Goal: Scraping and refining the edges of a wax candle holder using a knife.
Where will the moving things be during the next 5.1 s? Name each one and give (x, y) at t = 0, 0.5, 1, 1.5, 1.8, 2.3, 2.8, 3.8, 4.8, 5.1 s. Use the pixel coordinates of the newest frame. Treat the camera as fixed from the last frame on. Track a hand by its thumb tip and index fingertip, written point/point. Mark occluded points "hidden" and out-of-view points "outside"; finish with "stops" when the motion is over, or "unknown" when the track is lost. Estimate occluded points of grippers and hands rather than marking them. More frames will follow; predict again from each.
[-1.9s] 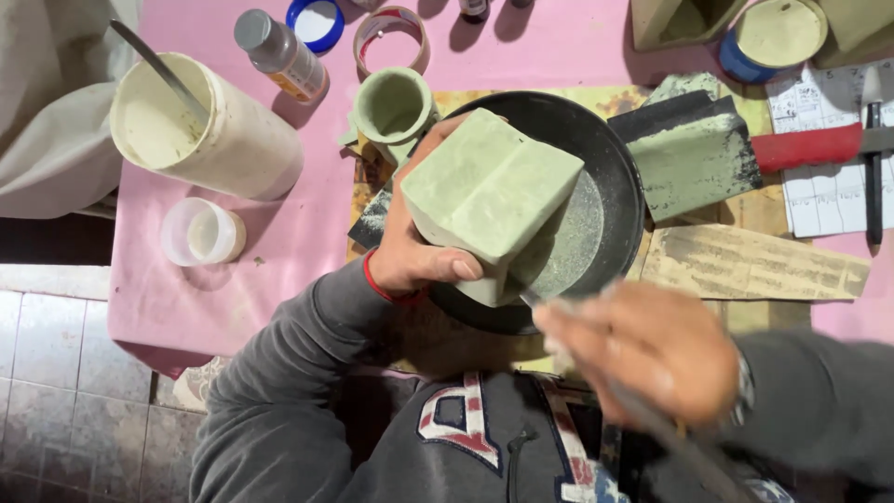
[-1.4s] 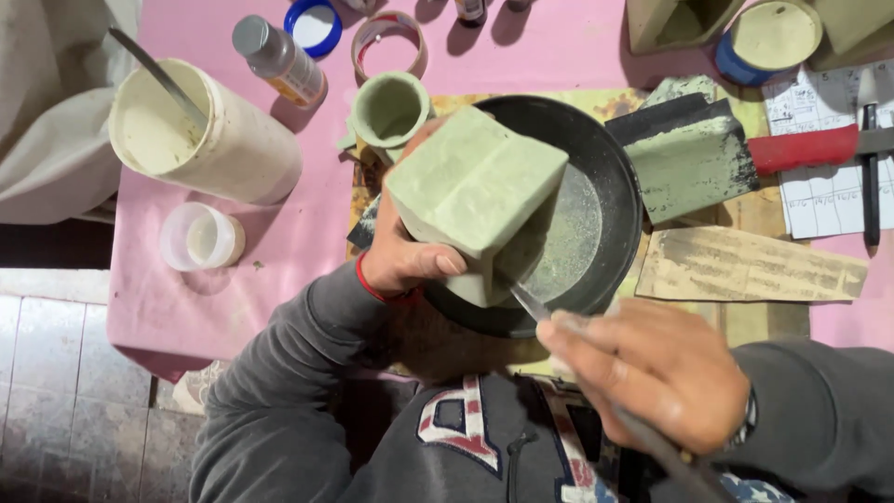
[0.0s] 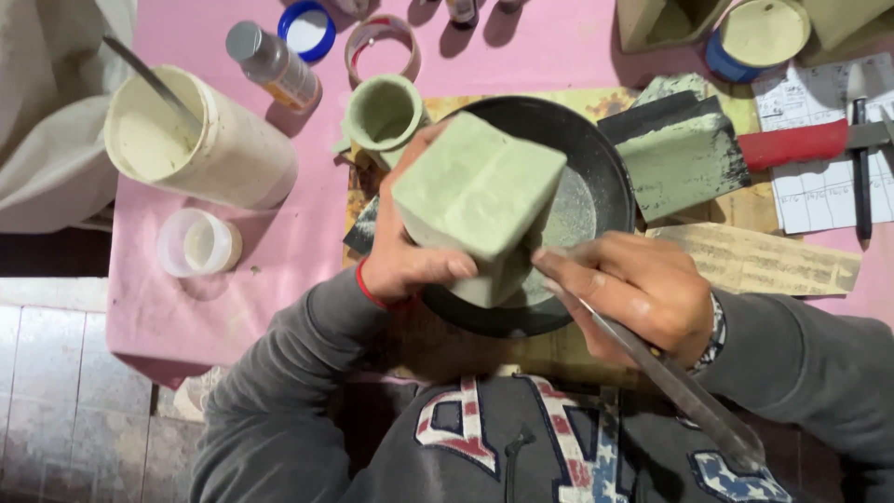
wooden-handled knife: (651, 363) (647, 390) (634, 403) (640, 376) (641, 378) (646, 367) (638, 408) (793, 352) (735, 297) (711, 290)
left hand: (452, 261)/(464, 120) (444, 265)/(462, 119) (453, 272)/(465, 130) (447, 263)/(466, 127) (448, 264)/(467, 126) (453, 267)/(475, 129) (454, 266)/(470, 126) (513, 265)/(459, 113) (392, 198)/(473, 130) (390, 181)/(469, 135)
right hand: (562, 296)/(539, 269) (572, 316)/(547, 293) (566, 318)/(548, 294) (568, 311)/(550, 277) (562, 298)/(546, 270) (553, 327)/(537, 289) (565, 353)/(531, 314) (748, 305)/(732, 325) (702, 284)/(671, 260) (728, 286)/(680, 247)

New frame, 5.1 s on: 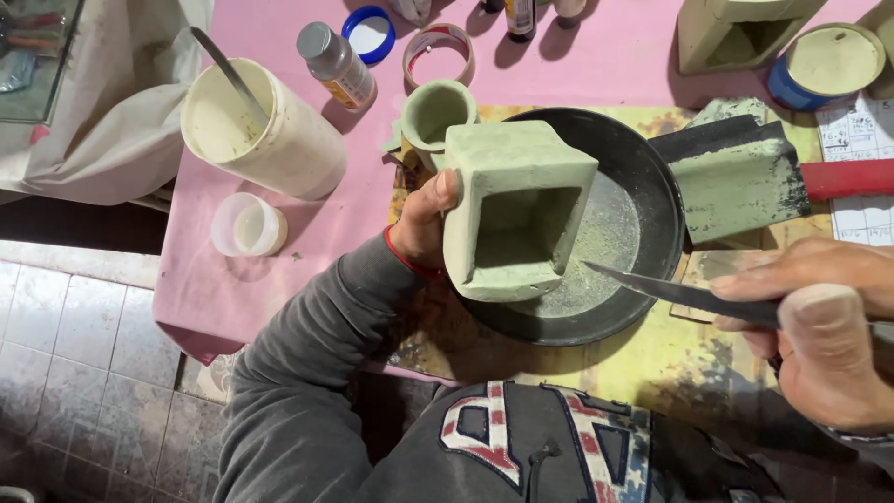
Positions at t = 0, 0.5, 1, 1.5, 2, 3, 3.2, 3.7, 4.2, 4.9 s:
pale green square candle holder: (517, 210) (525, 215) (533, 227) (549, 232) (549, 231) (535, 223) (541, 226) stops
wooden-handled knife: (754, 310) (740, 294) (732, 305) (730, 305) (722, 302) (681, 365) (675, 383) (668, 388) (668, 394) (688, 381)
left hand: (443, 181)/(518, 145) (458, 179)/(528, 153) (480, 204)/(544, 160) (519, 246)/(559, 171) (517, 245)/(552, 164) (513, 242)/(538, 156) (519, 249)/(541, 158) (522, 249)/(544, 159) (524, 246)/(550, 166) (514, 241)/(552, 162)
right hand: (772, 307)/(723, 266) (767, 285)/(725, 266) (708, 290)/(674, 266) (679, 295)/(660, 295) (661, 278)/(639, 278) (620, 325)/(580, 273) (616, 337)/(579, 282) (607, 337)/(578, 289) (612, 339)/(577, 291) (612, 329)/(587, 288)

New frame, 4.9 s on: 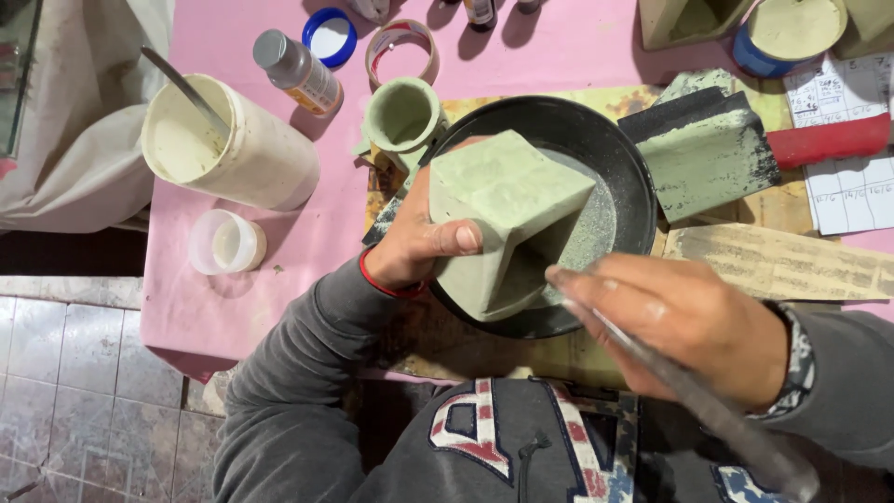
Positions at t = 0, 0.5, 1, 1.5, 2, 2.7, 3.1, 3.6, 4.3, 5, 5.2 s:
pale green square candle holder: (507, 221) (505, 220) (503, 222) (505, 222) (504, 223) (504, 223) (503, 223) (505, 223) (498, 218) (522, 237) (520, 238)
wooden-handled knife: (664, 369) (668, 385) (674, 379) (690, 346) (699, 335) (703, 336) (697, 335) (703, 338) (727, 308) (637, 398) (650, 377)
left hand: (470, 238)/(514, 148) (458, 230)/(504, 144) (459, 232)/(509, 148) (459, 239)/(508, 149) (460, 243)/(509, 148) (455, 236)/(503, 146) (453, 223)/(494, 146) (456, 223)/(500, 151) (433, 134)/(497, 150) (461, 165)/(517, 175) (466, 164)/(521, 171)
right hand: (586, 318)/(555, 279) (586, 315)/(553, 277) (585, 314)/(551, 277) (589, 299)/(560, 271) (591, 293)/(565, 268) (594, 290)/(570, 266) (590, 295)/(567, 272) (590, 294)/(569, 269) (691, 286)/(654, 247) (572, 334)/(545, 280) (580, 307)/(550, 252)

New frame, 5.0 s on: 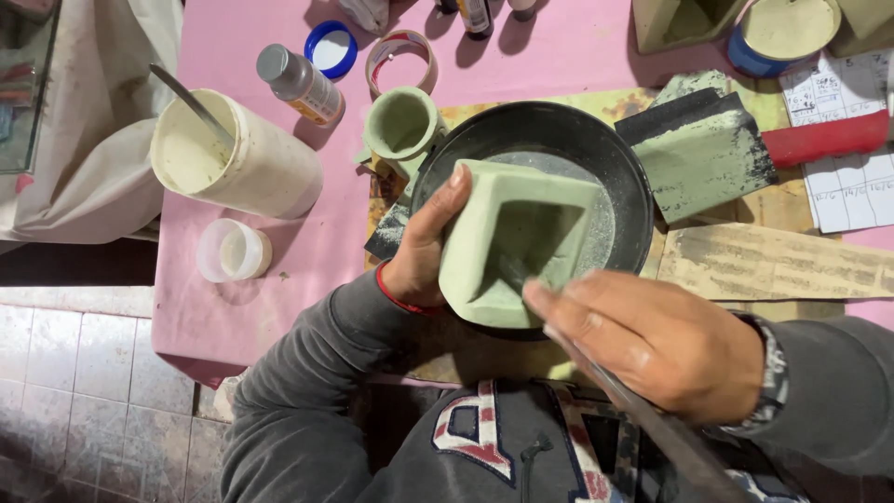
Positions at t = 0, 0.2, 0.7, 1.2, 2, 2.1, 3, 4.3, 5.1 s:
pale green square candle holder: (520, 243) (518, 244) (516, 241) (519, 249) (521, 254) (521, 252) (489, 219) (483, 207) (489, 226)
wooden-handled knife: (629, 400) (642, 379) (647, 381) (676, 370) (676, 378) (625, 408) (741, 186) (725, 193) (681, 326)
left hand: (458, 174)/(515, 182) (463, 173)/(518, 178) (462, 164)/(523, 177) (474, 170)/(536, 194) (481, 179)/(530, 200) (479, 177)/(530, 200) (464, 321)/(435, 147) (388, 199)/(471, 157) (440, 246)/(480, 147)
right hand: (567, 337)/(536, 285) (574, 311)/(541, 257) (572, 319)/(536, 270) (581, 324)/(529, 278) (581, 309)/(545, 268) (575, 330)/(530, 287) (710, 140)/(635, 133) (754, 224)/(704, 179) (591, 274)/(568, 261)

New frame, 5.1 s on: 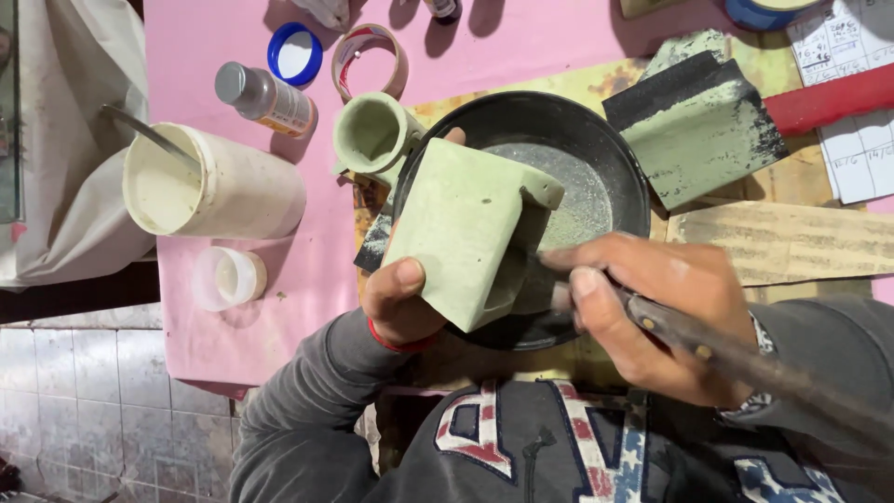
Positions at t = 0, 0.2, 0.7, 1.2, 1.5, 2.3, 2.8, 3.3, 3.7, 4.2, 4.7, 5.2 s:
pale green square candle holder: (469, 231) (472, 230) (476, 233) (475, 232) (476, 230) (473, 237) (472, 232) (468, 235) (465, 235) (461, 220) (459, 215) (468, 225)
wooden-handled knife: (684, 335) (689, 304) (689, 335) (693, 322) (691, 324) (690, 297) (689, 271) (682, 359) (682, 369) (690, 270) (690, 324) (677, 331)
left hand: (411, 268)/(457, 138) (417, 270)/(457, 134) (419, 273)/(461, 138) (416, 274)/(461, 139) (414, 270)/(460, 139) (404, 275)/(461, 132) (406, 275)/(462, 135) (406, 277)/(463, 136) (404, 276)/(453, 135) (392, 259)/(448, 132) (390, 260)/(441, 127) (401, 262)/(459, 133)
right hand: (581, 282)/(557, 265) (593, 264)/(570, 260) (587, 265)/(560, 254) (587, 271)/(563, 259) (585, 269)/(565, 269) (590, 270)/(560, 263) (603, 266)/(570, 258) (586, 300)/(561, 285) (587, 304)/(564, 285) (608, 263)/(581, 256) (606, 290)/(582, 285) (587, 281)/(562, 266)

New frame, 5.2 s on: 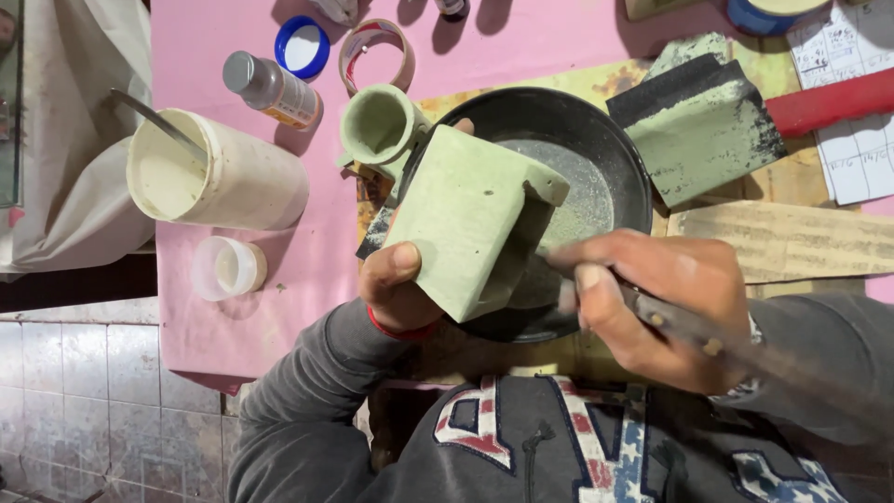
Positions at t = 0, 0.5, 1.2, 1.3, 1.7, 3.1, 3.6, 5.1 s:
pale green square candle holder: (472, 219) (466, 216) (470, 223) (456, 210) (483, 222) (466, 226) (487, 209) (477, 179)
wooden-handled knife: (677, 324) (681, 272) (687, 305) (703, 316) (703, 301) (761, 296) (815, 211) (795, 213)
left hand: (406, 253)/(464, 130) (400, 249)/(460, 130) (398, 255)/(464, 136) (378, 245)/(451, 136) (392, 222)/(470, 167) (454, 294)/(438, 130) (490, 281)/(434, 198) (389, 203)/(452, 138)
right hand: (589, 274)/(564, 261) (588, 261)/(561, 250) (610, 257)/(584, 242) (626, 268)/(598, 245) (604, 253)/(590, 226) (840, 301)/(787, 262) (690, 258)/(697, 238) (830, 257)/(801, 218)

